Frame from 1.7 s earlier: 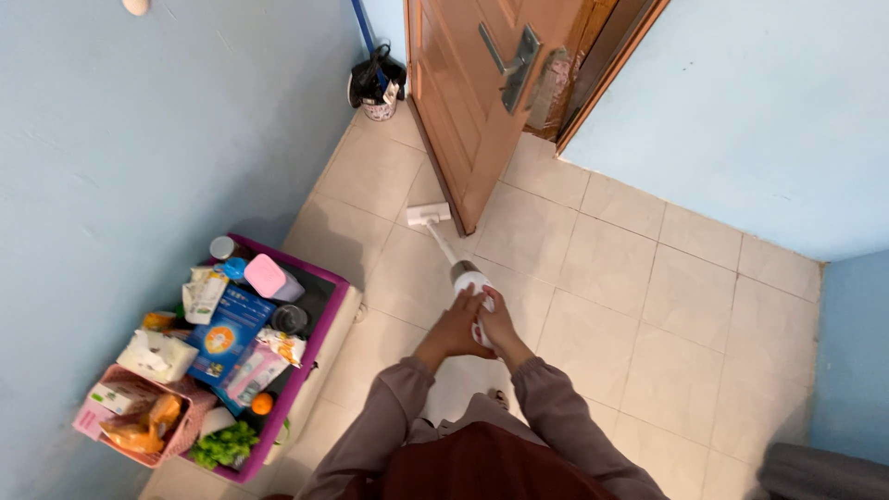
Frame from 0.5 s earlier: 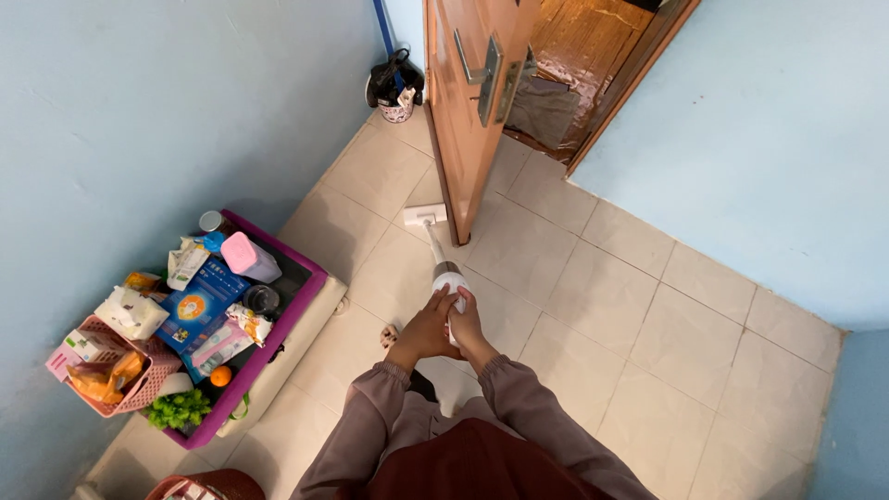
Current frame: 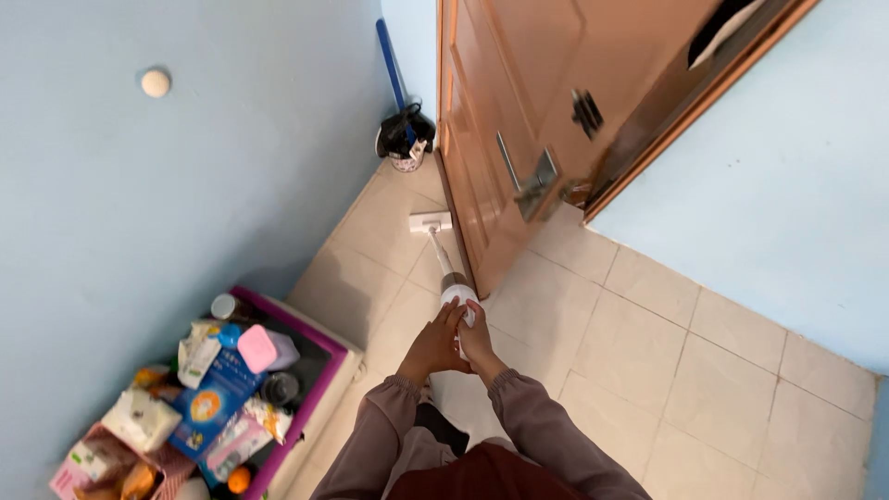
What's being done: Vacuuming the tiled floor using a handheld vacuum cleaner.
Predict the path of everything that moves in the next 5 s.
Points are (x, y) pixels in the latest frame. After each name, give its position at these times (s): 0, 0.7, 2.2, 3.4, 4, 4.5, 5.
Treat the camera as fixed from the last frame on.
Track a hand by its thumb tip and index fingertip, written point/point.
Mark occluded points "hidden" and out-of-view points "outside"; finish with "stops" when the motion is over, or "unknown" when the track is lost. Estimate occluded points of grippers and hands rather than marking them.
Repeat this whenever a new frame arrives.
white stick vacuum cleaner: (454, 285) (443, 233) (450, 228) (460, 255) (487, 354) (486, 388) (458, 386)
left hand: (473, 372)/(462, 305) (459, 313)/(451, 254) (464, 300)/(460, 245) (489, 334)/(475, 270) (536, 437)/(503, 361) (547, 472)/(499, 393) (532, 464)/(473, 393)
right hand: (458, 316)/(465, 300) (447, 265)/(453, 251) (454, 263)/(464, 246) (474, 290)/(480, 271) (505, 387)/(504, 359) (511, 425)/(506, 390) (485, 422)/(477, 386)

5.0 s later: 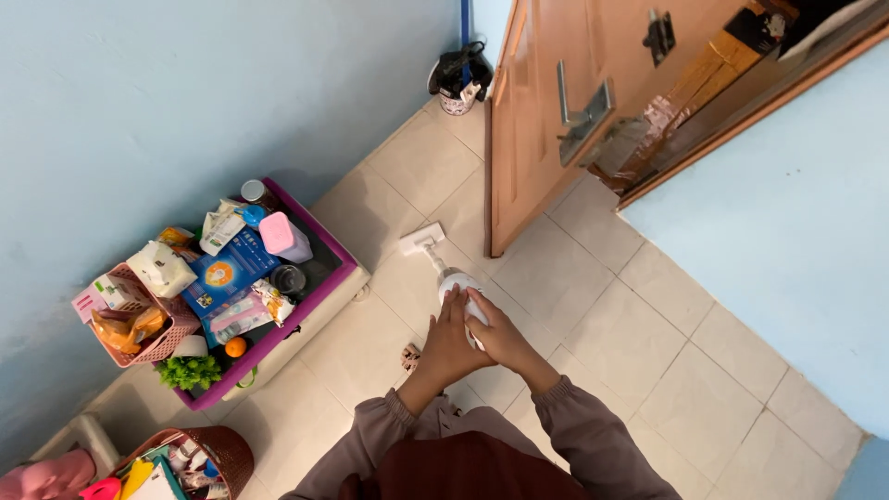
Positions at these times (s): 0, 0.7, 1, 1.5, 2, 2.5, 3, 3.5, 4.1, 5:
white stick vacuum cleaner: (453, 281) (412, 214) (436, 262) (470, 314) (446, 310) (383, 250) (411, 276) (456, 323) (497, 371) (537, 449)
left hand: (502, 360)/(464, 290) (455, 284)/(423, 232) (496, 333)/(451, 277) (541, 372)/(482, 322) (517, 369)/(473, 324) (442, 304)/(403, 258) (480, 328)/(437, 284) (526, 374)/(476, 329) (567, 428)/(516, 379) (599, 487)/(542, 462)
right hand: (468, 318)/(468, 290) (430, 256)/(428, 231) (463, 300)/(456, 273) (495, 342)/(482, 317) (479, 343)/(469, 312) (407, 279)/(403, 254) (440, 304)/(433, 279) (482, 350)/(473, 321) (522, 398)/(511, 363) (557, 458)/(541, 428)

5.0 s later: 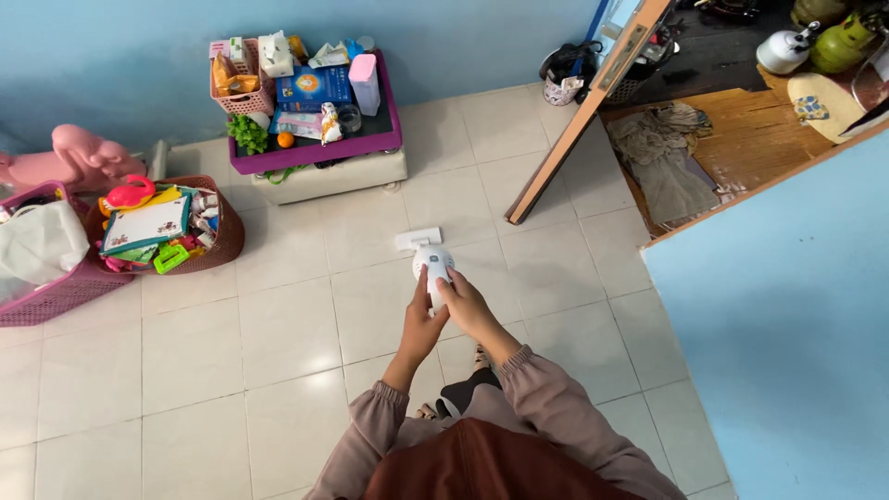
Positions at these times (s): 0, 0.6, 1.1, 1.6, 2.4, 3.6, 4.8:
white stick vacuum cleaner: (431, 261) (496, 213) (537, 180) (538, 151) (525, 130) (451, 51) (411, 74)
brown wooden door: (600, 90) (600, 90) outside outside outside outside outside
left hand: (455, 308)/(427, 266) (548, 228)/(520, 191) (589, 185)/(568, 160) (585, 148)/(565, 124) (564, 121)/(544, 98) (476, 31)/(457, 14) (420, 52)/(398, 33)
right hand: (441, 280)/(445, 268) (568, 174)/(571, 178) (599, 85)/(617, 60) (607, 82)/(612, 65) (571, 71)/(578, 49) outside (448, 83)/(451, 85)

